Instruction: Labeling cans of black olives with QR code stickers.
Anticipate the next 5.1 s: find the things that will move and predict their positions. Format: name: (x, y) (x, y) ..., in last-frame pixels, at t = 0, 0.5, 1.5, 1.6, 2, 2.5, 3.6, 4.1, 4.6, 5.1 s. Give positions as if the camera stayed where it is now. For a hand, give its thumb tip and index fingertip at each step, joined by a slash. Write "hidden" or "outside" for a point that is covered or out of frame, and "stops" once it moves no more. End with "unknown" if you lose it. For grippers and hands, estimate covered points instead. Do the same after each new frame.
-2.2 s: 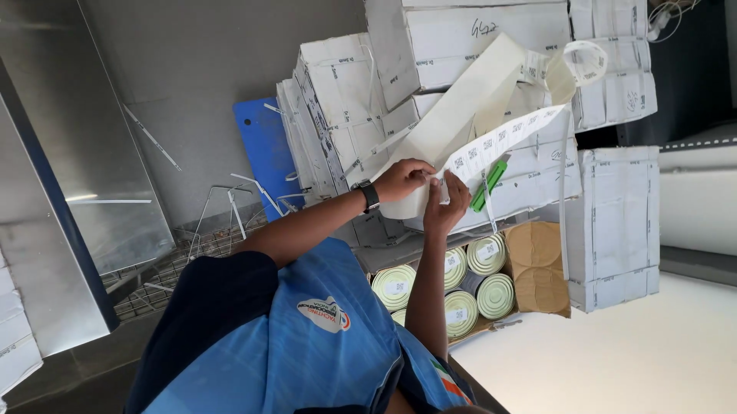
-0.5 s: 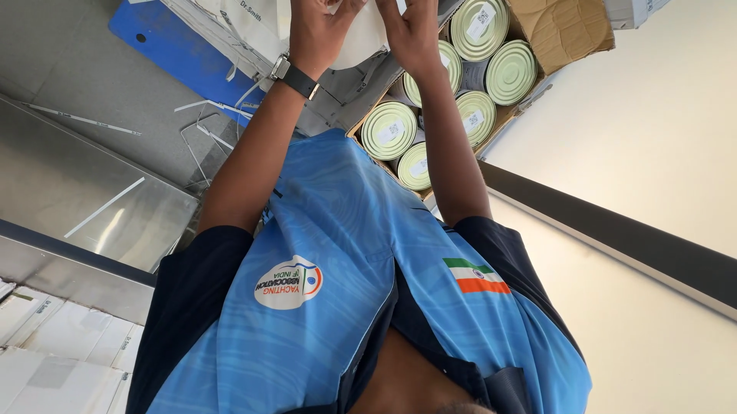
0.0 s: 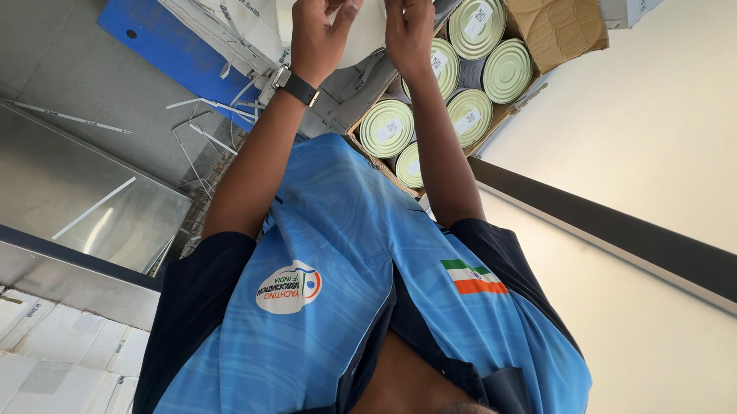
long white strip of QR code stickers: (363, 32) outside outside outside outside outside hidden hidden hidden hidden
white QR code sticker: hidden outside (380, 9) (379, 0) (380, 13) (386, 26) hidden hidden (492, 31) (492, 37)
left hand: (361, 4)/outside (320, 8)/outside (350, 15)/(355, 19) (345, 9)/(350, 11) (355, 38)/(350, 34) (368, 94)/(360, 60) (356, 104)/(350, 94) (343, 107)/(335, 98) stops
right hand: outside/(392, 6) (454, 6)/outside (417, 7)/(407, 1) (418, 7)/outside (403, 20)/(398, 20) (406, 33)/(402, 34) unknown

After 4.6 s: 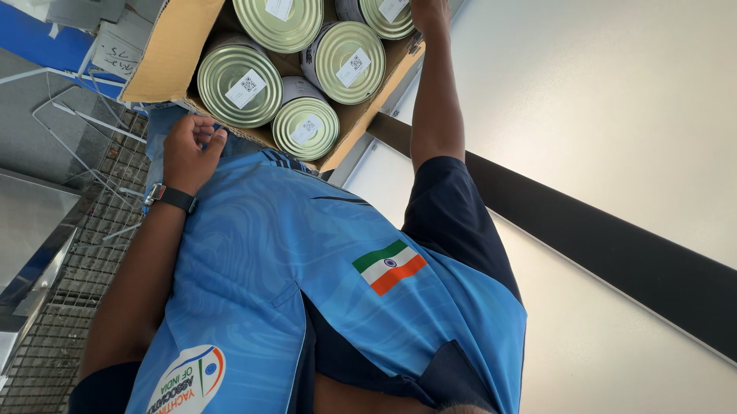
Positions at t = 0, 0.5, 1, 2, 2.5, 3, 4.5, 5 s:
white QR code sticker: (394, 7) (401, 16) (393, 19) hidden hidden hidden (418, 42) (418, 42)
left hand: (225, 132)/(212, 123) (226, 135)/(213, 127) (227, 138)/(215, 131) (235, 145)/(221, 135) (237, 148)/(224, 137) (242, 151)/(228, 137) (228, 145)/(213, 132) (227, 148)/(212, 135)
right hand: outside (412, 7)/(418, 4) (399, 5)/(414, 2) (373, 3)/outside (372, 10)/outside (348, 40)/(384, 21) outside outside

